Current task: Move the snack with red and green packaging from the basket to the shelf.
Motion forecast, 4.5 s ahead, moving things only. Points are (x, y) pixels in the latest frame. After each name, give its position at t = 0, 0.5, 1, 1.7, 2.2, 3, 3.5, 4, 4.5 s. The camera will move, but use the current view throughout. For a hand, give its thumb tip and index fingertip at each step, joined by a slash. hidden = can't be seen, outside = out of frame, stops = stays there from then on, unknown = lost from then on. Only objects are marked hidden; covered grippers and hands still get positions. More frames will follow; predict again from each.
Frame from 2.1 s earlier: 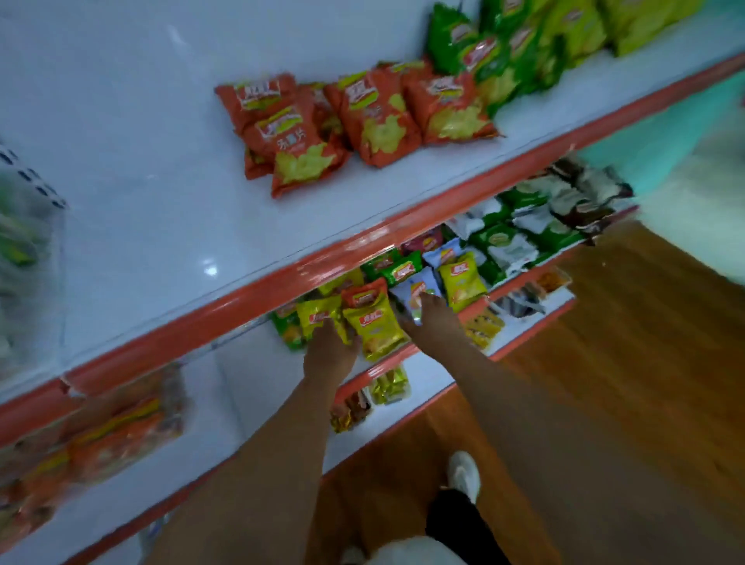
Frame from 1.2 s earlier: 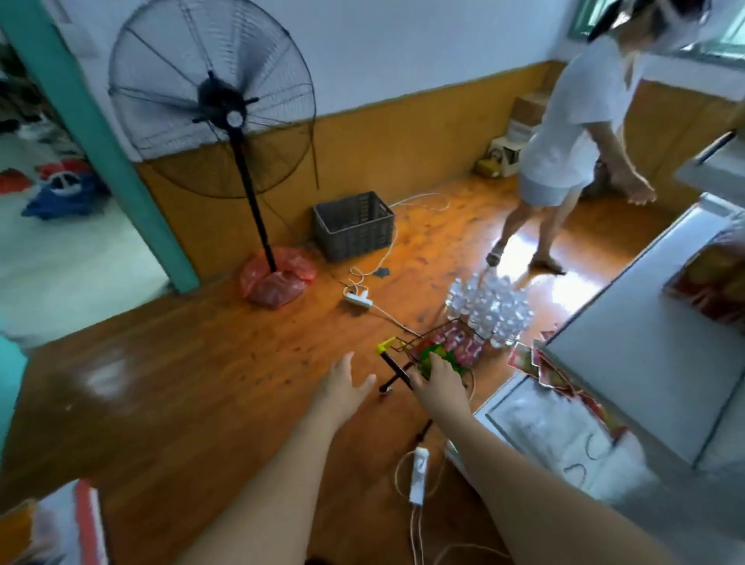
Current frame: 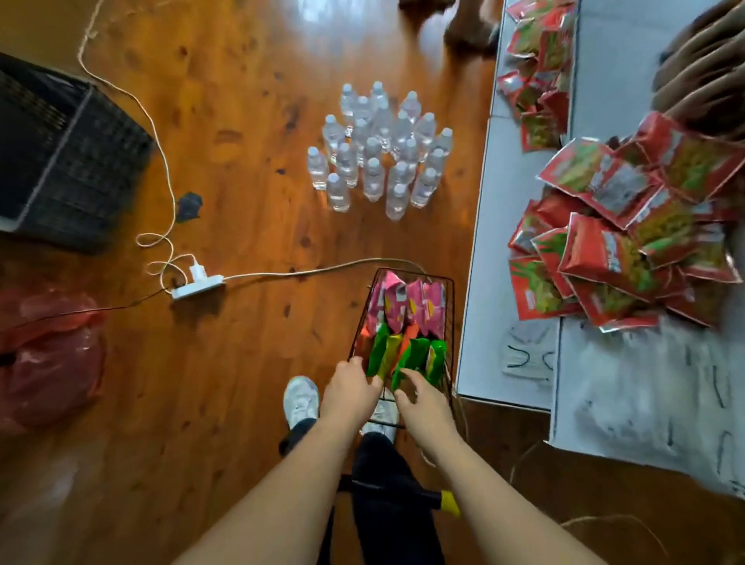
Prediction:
red and green chip bags: (371, 347) (373, 343) (366, 343) (372, 366) (399, 358) hidden hidden hidden hidden
left hand: (378, 376)/(364, 368) (368, 361)/(365, 363) (346, 368)/(351, 367) (366, 354)/(373, 362) (404, 367)/(402, 269) unknown
right hand: (397, 388)/(400, 367) (382, 346)/(383, 354) (375, 354)/(376, 362) (378, 357)/(370, 355) (401, 356)/(424, 317) unknown

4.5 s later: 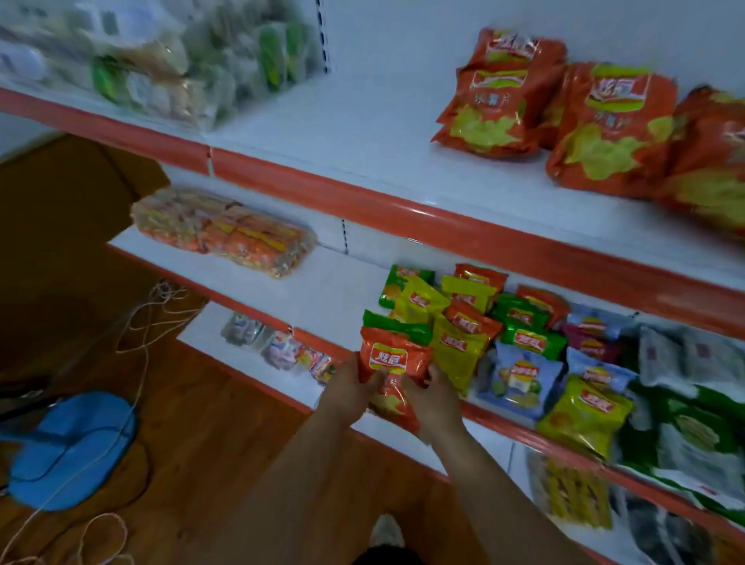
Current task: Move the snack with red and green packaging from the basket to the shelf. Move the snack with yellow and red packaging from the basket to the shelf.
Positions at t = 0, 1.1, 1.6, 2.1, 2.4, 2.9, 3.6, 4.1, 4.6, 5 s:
red and green chip bags: (393, 367) (389, 324) stops
yellow and red chip bags: outside outside outside outside outside outside hidden hidden outside (316, 360)
left hand: (388, 368)/(379, 360) outside/(573, 511) unknown
right hand: (399, 374)/(405, 363) outside unknown

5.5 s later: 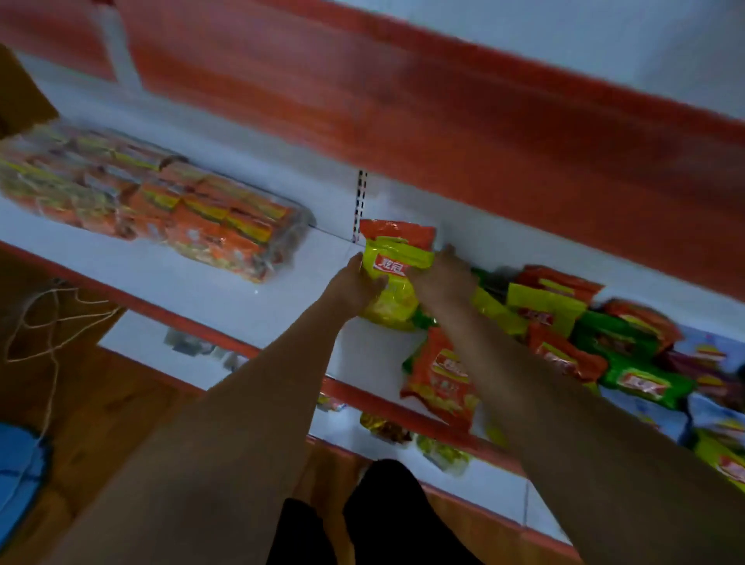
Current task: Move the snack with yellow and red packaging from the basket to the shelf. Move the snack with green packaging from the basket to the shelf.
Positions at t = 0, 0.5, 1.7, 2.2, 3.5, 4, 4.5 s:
yellow and red chip bags: (395, 273) (398, 290) stops
left hand: (395, 280)/(367, 266) (570, 420)/(535, 345) unknown
right hand: (405, 266)/(433, 258) (661, 443)/(712, 437) unknown

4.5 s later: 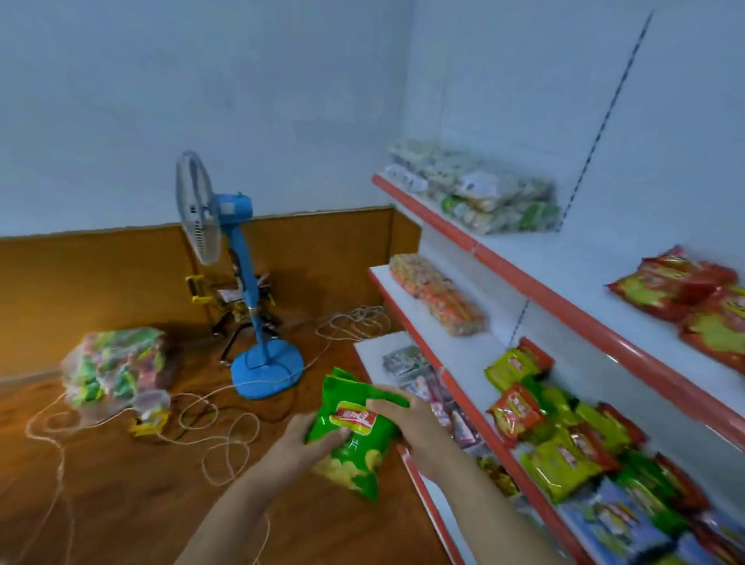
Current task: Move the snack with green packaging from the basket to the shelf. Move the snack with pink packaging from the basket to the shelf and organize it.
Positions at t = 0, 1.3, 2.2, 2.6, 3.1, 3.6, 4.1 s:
green chip bags: (355, 431) (489, 372) hidden hidden hidden hidden hidden
left hand: (348, 424)/(333, 416) (474, 368)/(468, 357) outside unknown
right hand: (363, 410)/(366, 395) (494, 359)/(499, 370) outside unknown

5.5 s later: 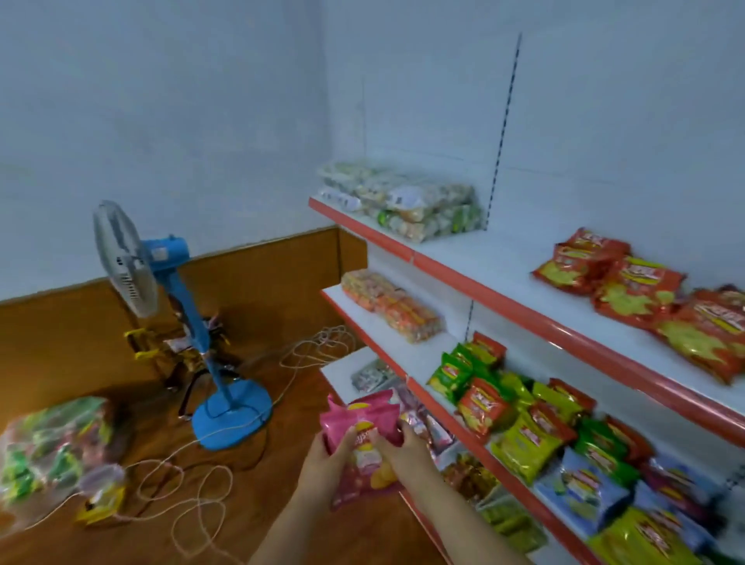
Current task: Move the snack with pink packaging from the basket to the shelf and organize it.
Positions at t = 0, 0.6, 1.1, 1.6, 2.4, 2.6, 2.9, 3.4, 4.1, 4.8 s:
pink Lay's chip bags: (362, 446) (412, 344) (445, 331) stops
left hand: (357, 424)/(344, 430) (407, 327)/(404, 330) (442, 321)/(439, 325) (446, 331)/(451, 325) unknown
right hand: (367, 430)/(378, 423) (415, 335)/(430, 335) (448, 325)/(451, 334) (462, 332)/(482, 346) unknown

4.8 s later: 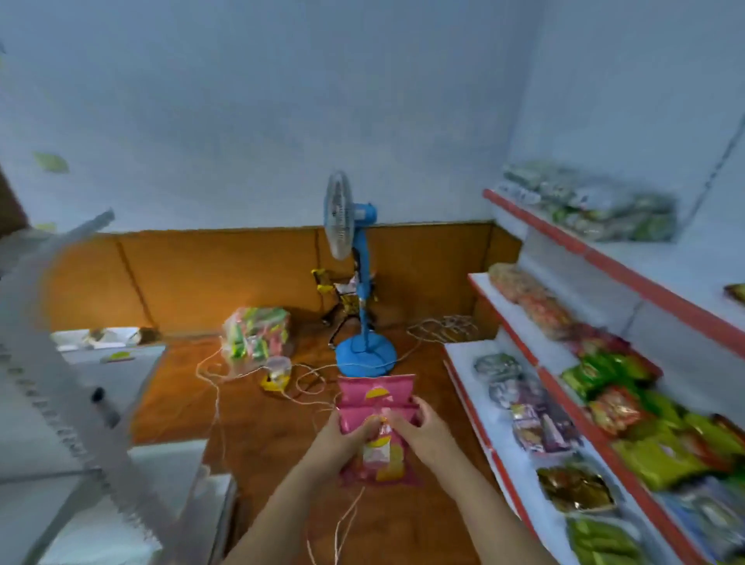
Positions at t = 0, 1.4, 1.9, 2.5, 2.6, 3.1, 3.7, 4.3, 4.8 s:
red and green chip bags: (640, 406) (640, 406) (640, 406) (640, 406) (640, 406) (628, 410) (630, 418) (637, 413) (628, 409)
pink Lay's chip bags: (376, 429) (568, 351) (570, 340) (571, 344) stops
yellow and green chip bags: (669, 409) (669, 409) (669, 409) (669, 409) (669, 409) (664, 405) (666, 411) (673, 392) (673, 392)
left hand: (385, 425)/(370, 417) (573, 338)/(561, 332) (580, 374)/(585, 355) (567, 366)/(562, 339) (566, 367)/(563, 339) (612, 417)/(633, 395) (619, 424)/(641, 404) (631, 422)/(651, 399) (638, 463)/(674, 454)
right hand: (380, 411)/(393, 396) (582, 342)/(598, 349) (596, 382)/(621, 373) (591, 340)/(604, 336) (592, 342)/(597, 342) (672, 404)/(690, 406) (664, 398)/(673, 403) (688, 388)/(700, 387) (696, 444)/(708, 449)

